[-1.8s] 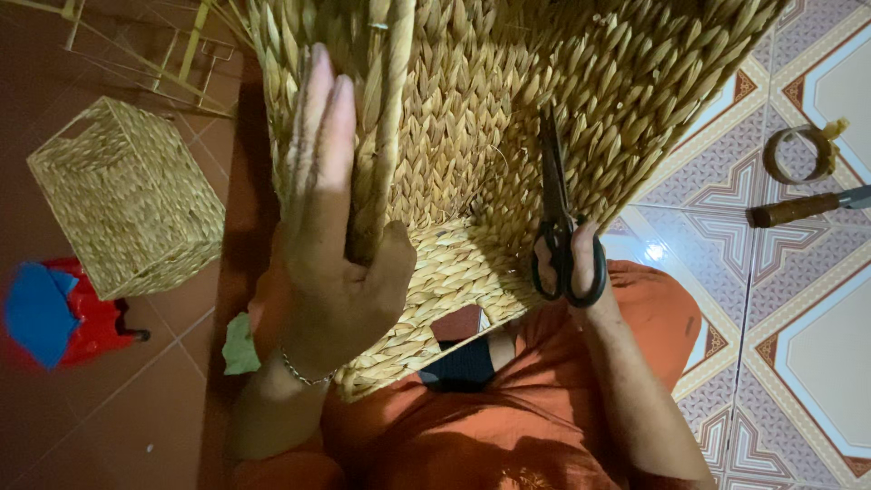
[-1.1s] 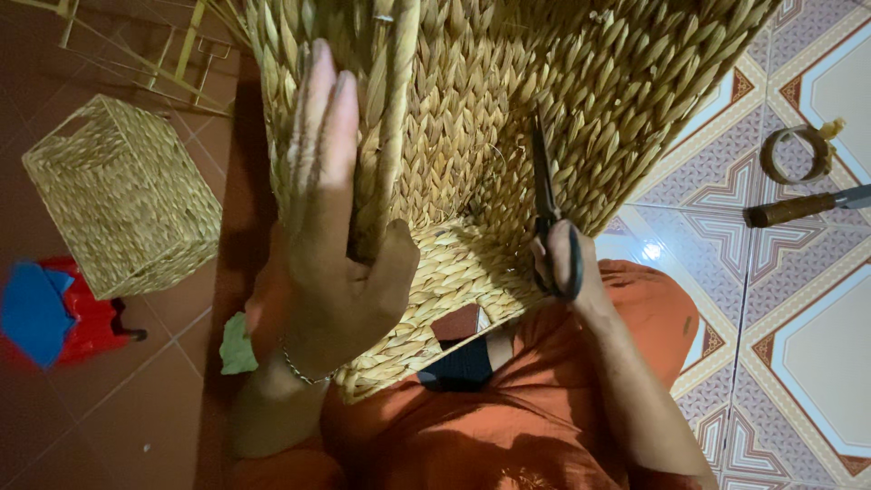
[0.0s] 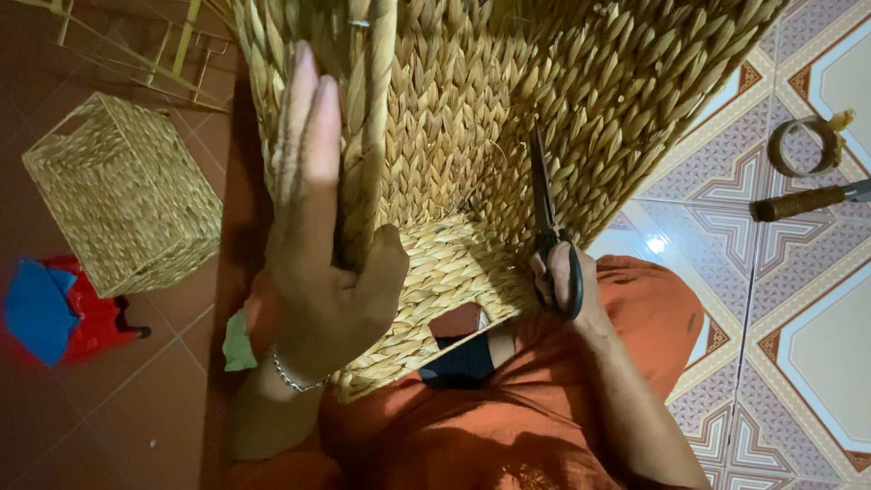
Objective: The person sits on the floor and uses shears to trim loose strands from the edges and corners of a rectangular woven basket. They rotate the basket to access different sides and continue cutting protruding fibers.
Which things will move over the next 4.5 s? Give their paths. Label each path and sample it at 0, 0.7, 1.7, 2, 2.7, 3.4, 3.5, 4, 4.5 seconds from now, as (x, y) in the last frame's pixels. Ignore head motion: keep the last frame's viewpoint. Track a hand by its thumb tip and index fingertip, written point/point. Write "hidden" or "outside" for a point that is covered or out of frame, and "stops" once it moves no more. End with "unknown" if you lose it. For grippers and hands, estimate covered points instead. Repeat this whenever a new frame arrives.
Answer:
large rectangular woven basket: (470, 150) (473, 147) (476, 152) (488, 152) (513, 147) (513, 106) (505, 105) (512, 110) (515, 110)
black-handled shears: (548, 234) (477, 265) (538, 242) (497, 273) (497, 279) (490, 290) (486, 291) (481, 307) (541, 264)
left hand: (364, 209)/(310, 100) (361, 211)/(310, 100) (363, 208)/(316, 106) (341, 200)/(307, 118) (358, 200)/(385, 150) (534, 137)/(521, 131) (531, 147)/(521, 141) (537, 145)/(536, 138) (524, 142)/(525, 145)
right hand: (559, 239)/(548, 265) (474, 293)/(489, 239) (543, 245)/(529, 271) (494, 289)/(496, 258) (488, 307)/(485, 264) (483, 306)/(482, 265) (481, 309)/(481, 271) (475, 326)/(471, 286) (580, 265)/(532, 280)

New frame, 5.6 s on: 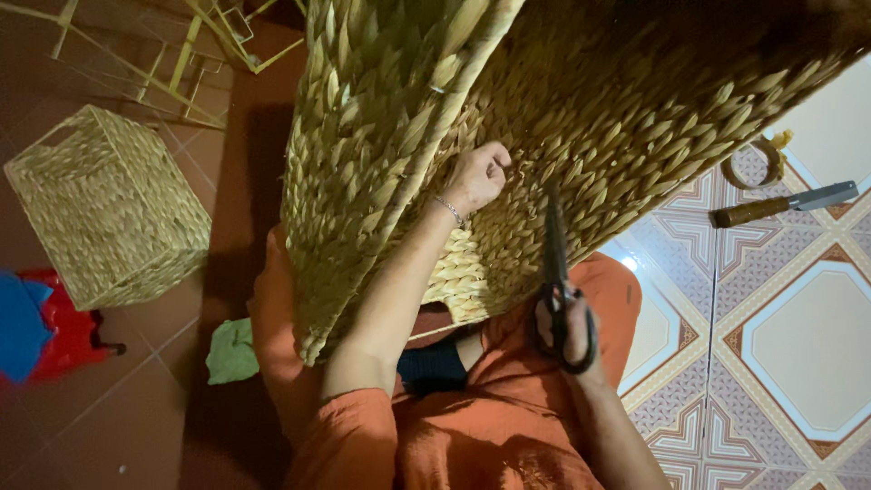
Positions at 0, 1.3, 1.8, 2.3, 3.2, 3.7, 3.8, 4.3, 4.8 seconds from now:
black-handled shears: (559, 286) (568, 286) (540, 262) (534, 251) (536, 270) (551, 278) (557, 286) (561, 299) (566, 305)
left hand: (499, 169)/(503, 161) (504, 165)/(504, 166) (509, 171)/(506, 175) (507, 170)/(504, 174) (503, 173)/(517, 154) (508, 175)/(513, 169) (508, 180)/(515, 174) (515, 181)/(513, 180) (510, 170)/(511, 173)
right hand: (582, 287)/(548, 297) (584, 297)/(547, 298) (572, 259)/(527, 271) (559, 238)/(523, 269) (539, 273)/(530, 291) (564, 282)/(542, 293) (571, 291)/(548, 309) (576, 302)/(550, 323) (585, 305)/(552, 319)

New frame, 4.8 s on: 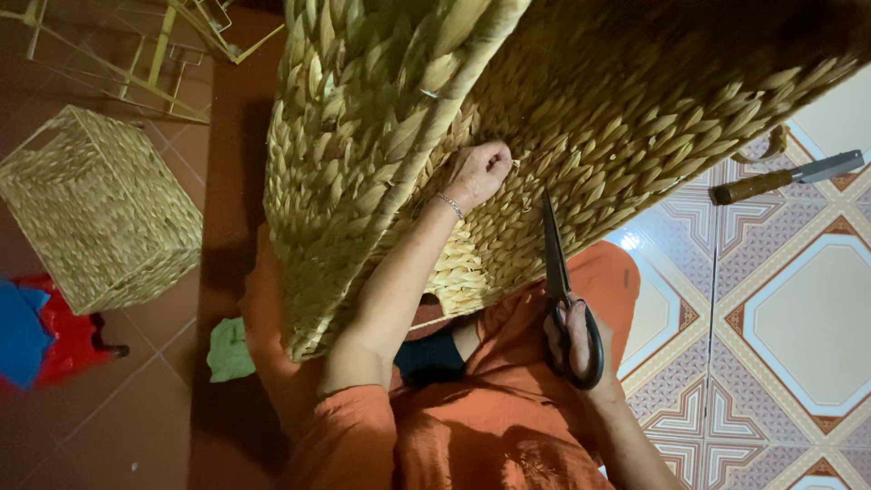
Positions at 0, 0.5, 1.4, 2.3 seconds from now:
black-handled shears: (562, 297) (538, 267) (527, 251) (641, 203)
left hand: (505, 158)/(506, 161) (507, 159)/(506, 161) (504, 164)/(505, 165) (514, 116)/(514, 121)
right hand: (582, 296)/(549, 311) (567, 268)/(524, 283) (540, 246)/(520, 277) (587, 203)/(635, 189)

